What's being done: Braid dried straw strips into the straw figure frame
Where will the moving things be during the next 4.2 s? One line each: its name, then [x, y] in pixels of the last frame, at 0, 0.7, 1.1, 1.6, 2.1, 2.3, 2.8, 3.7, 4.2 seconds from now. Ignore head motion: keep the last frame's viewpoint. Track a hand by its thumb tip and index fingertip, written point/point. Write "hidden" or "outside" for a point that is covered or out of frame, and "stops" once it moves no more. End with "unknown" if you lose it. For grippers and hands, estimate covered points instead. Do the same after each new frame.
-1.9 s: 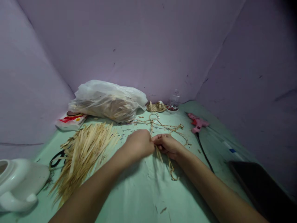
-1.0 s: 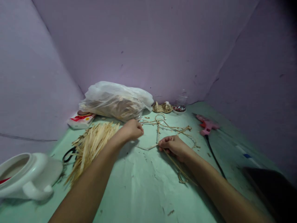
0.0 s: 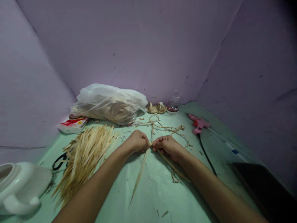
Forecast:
long dried straw strip: [140, 172] [149, 174] [141, 171] [138, 171] [138, 171] [137, 171] [139, 174] [132, 166] [157, 176]
left hand: [149, 147]/[150, 147] [149, 148]/[151, 148] [150, 147]/[151, 144] [151, 145]/[150, 147] [150, 146]/[150, 147] [149, 147]/[149, 147] [148, 146]/[149, 146] [147, 140]/[147, 140] [150, 143]/[150, 142]
right hand: [154, 147]/[153, 148] [154, 147]/[153, 147] [153, 146]/[153, 147] [152, 146]/[152, 147] [155, 147]/[153, 150] [153, 150]/[152, 152] [157, 139]/[157, 143] [151, 144]/[151, 145] [152, 143]/[153, 145]

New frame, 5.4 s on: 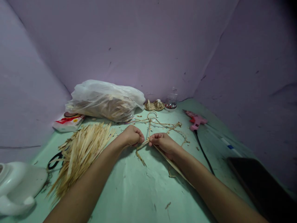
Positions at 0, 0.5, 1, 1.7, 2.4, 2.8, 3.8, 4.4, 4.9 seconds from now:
left hand: [144, 141]/[144, 142] [146, 143]/[146, 144] [145, 138]/[147, 135] [151, 143]/[150, 144] [152, 144]/[149, 143] [153, 146]/[151, 146] [155, 146]/[152, 147] [152, 144]/[152, 145] [149, 146]/[147, 147]
right hand: [150, 142]/[150, 142] [149, 142]/[149, 143] [150, 140]/[151, 141] [153, 142]/[152, 144] [153, 148]/[151, 150] [161, 143]/[161, 146] [163, 152]/[162, 155] [151, 144]/[152, 147] [152, 143]/[153, 145]

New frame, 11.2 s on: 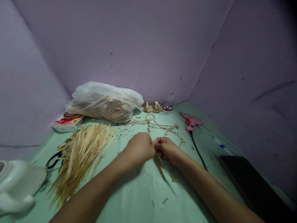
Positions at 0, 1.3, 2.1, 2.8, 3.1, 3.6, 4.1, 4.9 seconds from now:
right hand: [154, 149]/[153, 148] [155, 156]/[153, 156] [151, 147]/[151, 149] [152, 149]/[152, 147] [151, 148]/[152, 148] [153, 148]/[151, 149] [152, 153]/[151, 155] [149, 150]/[148, 151]

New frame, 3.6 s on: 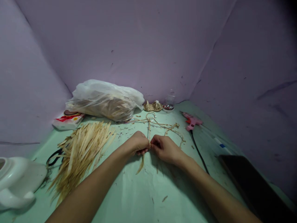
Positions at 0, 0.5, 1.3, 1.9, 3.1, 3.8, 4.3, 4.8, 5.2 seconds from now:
right hand: [154, 146]/[151, 147] [152, 151]/[152, 153] [149, 148]/[149, 150] [149, 148]/[151, 148] [150, 148]/[150, 148] [153, 149]/[151, 150] [150, 153]/[149, 157] [156, 145]/[154, 145] [150, 148]/[150, 150]

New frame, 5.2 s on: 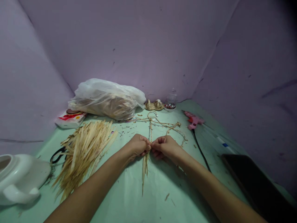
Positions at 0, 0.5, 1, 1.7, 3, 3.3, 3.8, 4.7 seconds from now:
left hand: [150, 149]/[151, 149] [151, 153]/[150, 154] [147, 145]/[149, 144] [150, 149]/[150, 150] [151, 149]/[150, 149] [149, 151]/[150, 153] [155, 157]/[154, 161] [150, 150]/[149, 151]

